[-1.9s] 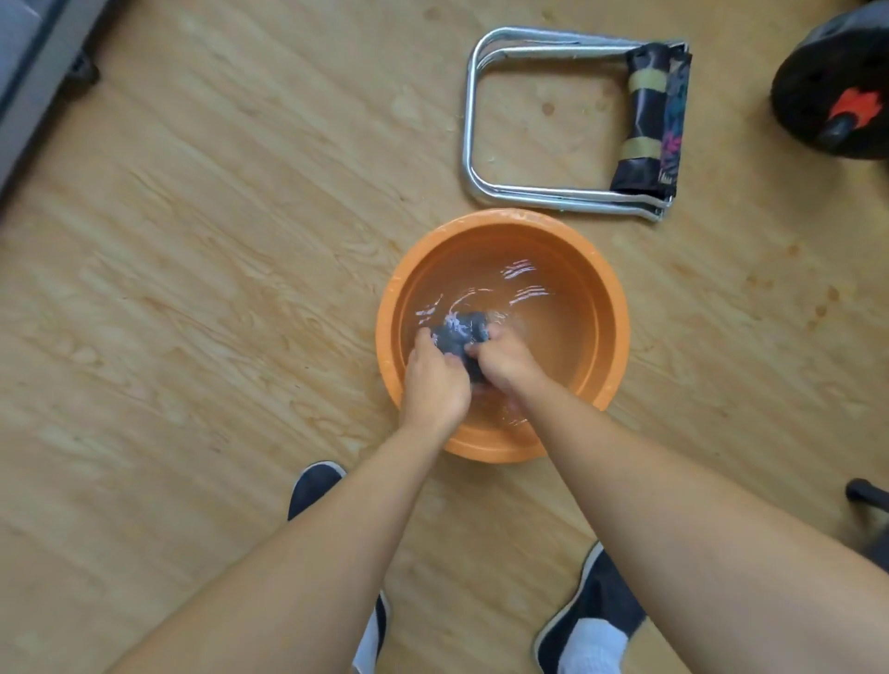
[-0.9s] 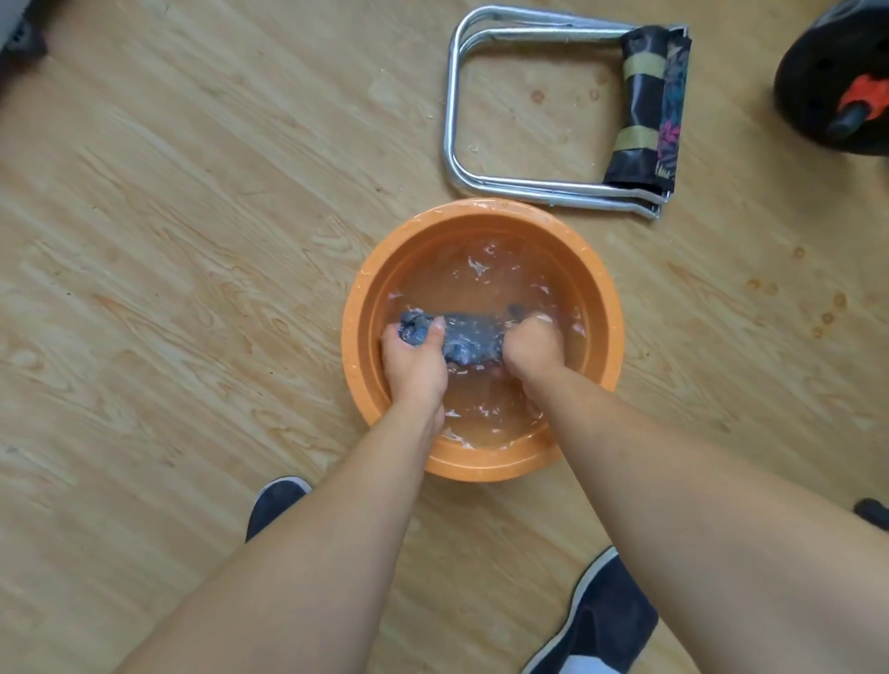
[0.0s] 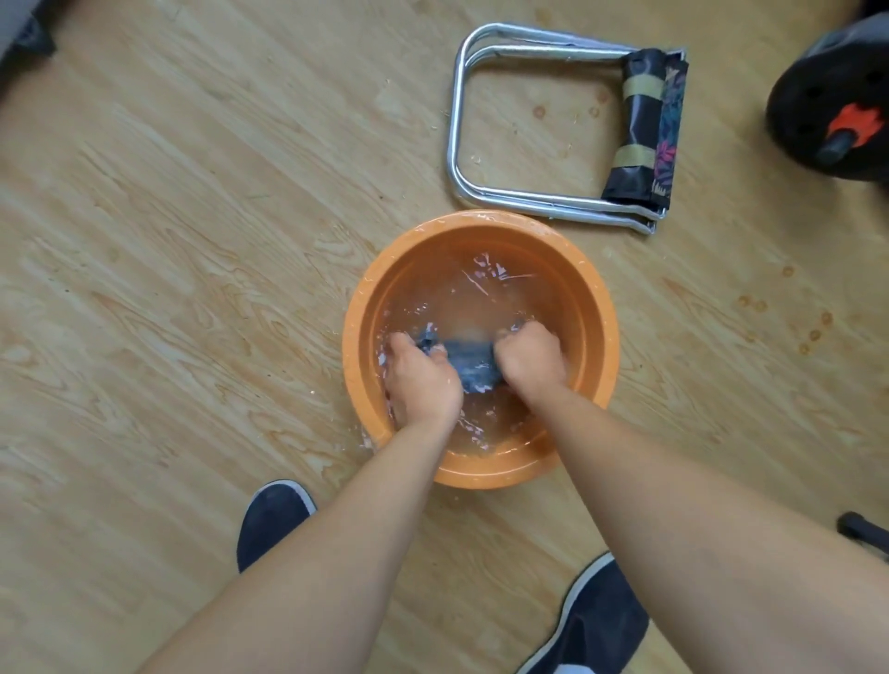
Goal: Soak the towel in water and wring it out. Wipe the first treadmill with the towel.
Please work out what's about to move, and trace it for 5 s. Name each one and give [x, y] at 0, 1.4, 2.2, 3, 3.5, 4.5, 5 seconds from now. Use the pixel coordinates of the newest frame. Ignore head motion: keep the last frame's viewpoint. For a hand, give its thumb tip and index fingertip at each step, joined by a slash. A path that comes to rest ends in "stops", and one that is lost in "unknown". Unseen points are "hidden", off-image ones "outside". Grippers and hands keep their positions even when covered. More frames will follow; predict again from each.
small blue-grey towel: [469, 363] [461, 356] [501, 367] [526, 369] [554, 372] hidden hidden
left hand: [430, 343]/[411, 345] [439, 344]/[463, 343] [473, 299]/[507, 328] [441, 266]/[478, 359] [591, 320]/[557, 343] unknown
right hand: [503, 328]/[501, 341] [449, 300]/[453, 305] [494, 296]/[487, 347] [499, 272]/[487, 339] [546, 208]/[583, 288] unknown

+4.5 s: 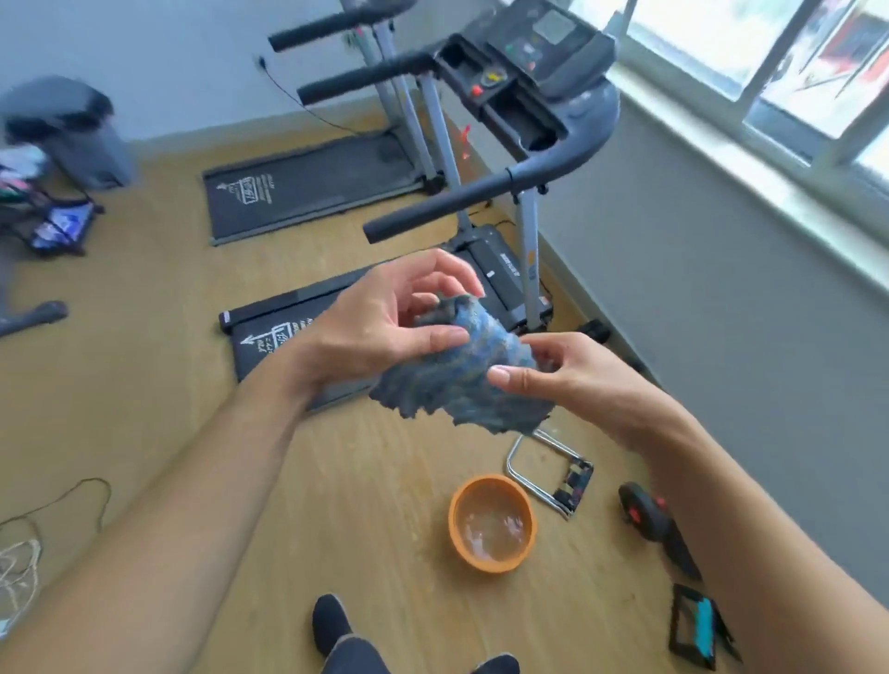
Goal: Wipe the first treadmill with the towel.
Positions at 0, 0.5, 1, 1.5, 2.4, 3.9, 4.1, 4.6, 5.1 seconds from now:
small blue-grey towel: [465, 372] [217, 290] [210, 268] [212, 193] [276, 73] [363, 106] [390, 167] [413, 262] [453, 247]
left hand: [468, 337]/[471, 301] [164, 281]/[280, 324] [175, 232]/[181, 245] [198, 202]/[192, 190] [266, 74]/[260, 67] [369, 107]/[373, 112] [394, 167]/[396, 169] [416, 260]/[415, 262] [442, 250]/[445, 250]
right hand: [489, 368]/[484, 365] [212, 223]/[219, 232] [220, 214]/[234, 245] [226, 175]/[240, 164] [289, 79]/[291, 73] [359, 91]/[370, 106] [388, 161]/[395, 165] [417, 259]/[418, 263] [449, 248]/[453, 248]

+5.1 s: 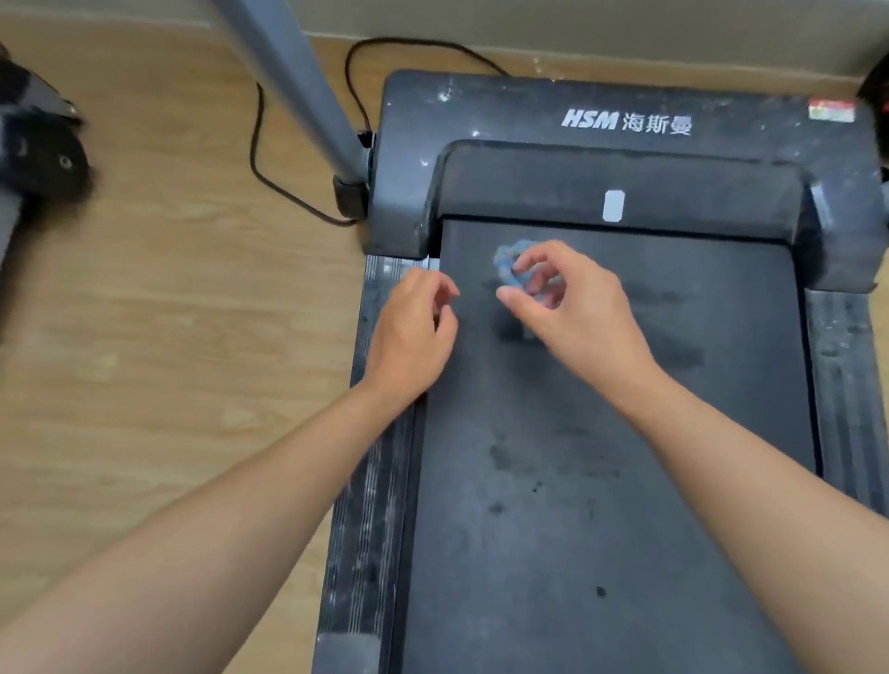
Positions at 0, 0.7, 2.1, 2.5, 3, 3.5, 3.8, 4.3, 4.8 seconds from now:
small blue-grey towel: [520, 268] [448, 235] [499, 242] [493, 386] [525, 400] [544, 269] [559, 431] [585, 390] [608, 255]
left hand: [440, 312]/[451, 301] [430, 357]/[422, 324] [401, 361]/[412, 327] [408, 357]/[412, 325] [411, 351]/[411, 324] [443, 369]/[444, 335] [445, 367]/[446, 337] [442, 364]/[444, 343] [441, 360]/[442, 344]
right hand: [511, 290]/[524, 275] [452, 231]/[448, 230] [524, 244]/[509, 236] [515, 406]/[494, 398] [548, 413]/[538, 416] [563, 283]/[551, 281] [574, 432]/[572, 439] [601, 400]/[596, 393] [622, 254]/[618, 245]

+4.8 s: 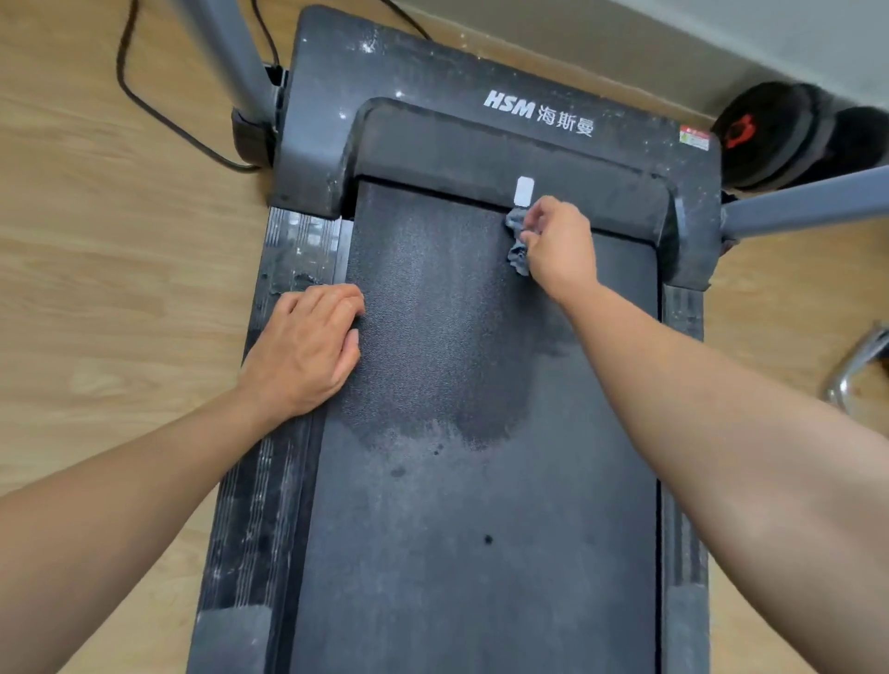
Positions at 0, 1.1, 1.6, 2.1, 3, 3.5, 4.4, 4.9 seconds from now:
small blue-grey towel: [518, 240] [545, 437] [565, 379] [558, 259] [591, 460] [611, 266] [632, 305] [547, 412]
left hand: [352, 330]/[354, 313] [390, 334]/[383, 317] stops
right hand: [530, 240]/[528, 231] [558, 441]/[554, 444] [573, 389]/[575, 391] [565, 269]/[567, 268] [609, 469]/[604, 467] [633, 279]/[627, 276] [650, 324]/[646, 310] [558, 412]/[559, 410]

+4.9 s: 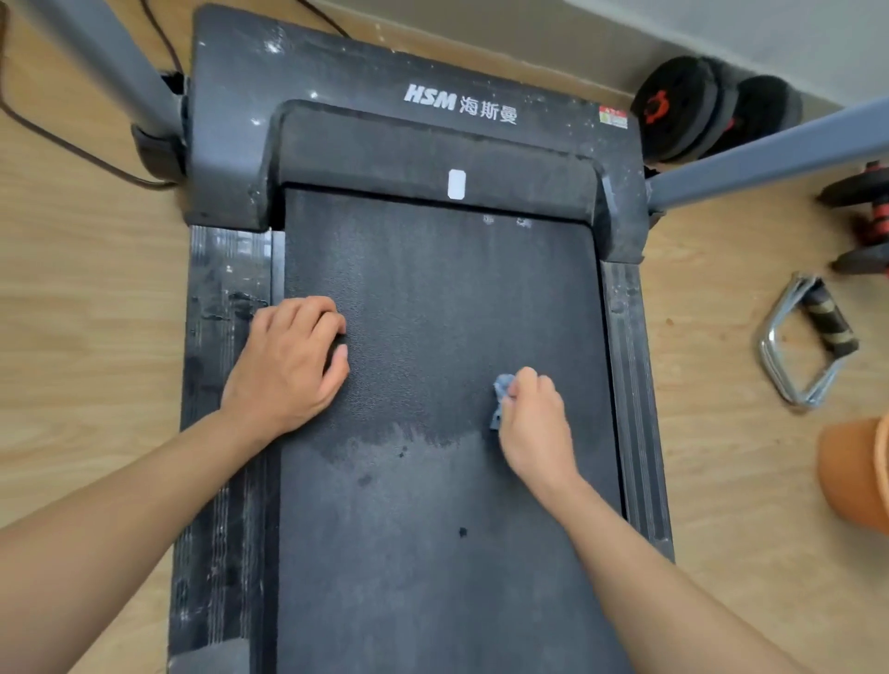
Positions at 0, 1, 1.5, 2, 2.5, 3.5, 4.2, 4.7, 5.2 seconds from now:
small blue-grey towel: [503, 399] [557, 235] [373, 212] [547, 239] [517, 229] [525, 280] [503, 326] [349, 349] [528, 376]
left hand: [339, 345]/[333, 329] [303, 339]/[287, 317] [278, 337]/[285, 307] [295, 365]/[293, 342] [295, 371]/[293, 340] [222, 386]/[228, 367] [222, 403]/[228, 377] [244, 376]/[248, 364] [239, 371]/[248, 366]
right hand: [513, 397]/[513, 395] [572, 243]/[569, 226] [387, 217]/[373, 210] [552, 258]/[557, 237] [523, 243]/[521, 236] [529, 298]/[530, 292] [513, 341]/[516, 325] [363, 362]/[354, 352] [544, 394]/[541, 381]

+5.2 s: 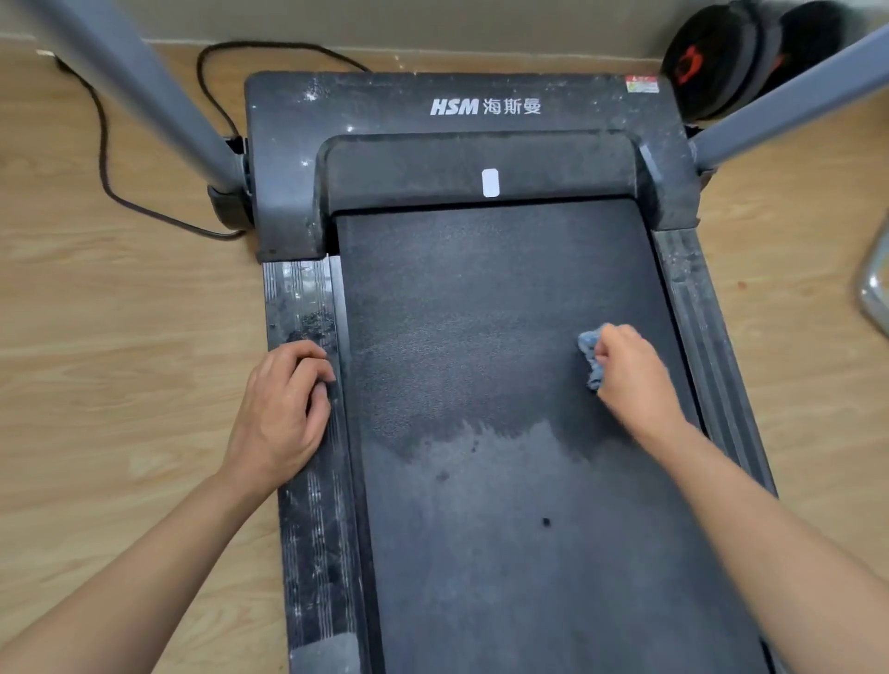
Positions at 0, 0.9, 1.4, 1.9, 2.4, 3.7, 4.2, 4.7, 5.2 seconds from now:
small blue-grey towel: [592, 359] [550, 398] [431, 428] [335, 267] [456, 410] [649, 409] [644, 409] [698, 546] [658, 404]
left hand: [319, 384]/[325, 379] [335, 399]/[343, 385] [321, 409]/[350, 378] [300, 408]/[325, 369] [347, 360]/[369, 334] [410, 499]/[427, 460] outside/[336, 631] [576, 634]/[519, 515] [572, 635]/[520, 514]
right hand: [612, 376]/[606, 362] [575, 410]/[569, 403] [444, 435]/[434, 431] [351, 255]/[342, 258] [466, 416]/[465, 416] [649, 391]/[663, 381] [665, 402]/[660, 388] [712, 569]/[705, 559] [677, 404]/[667, 400]

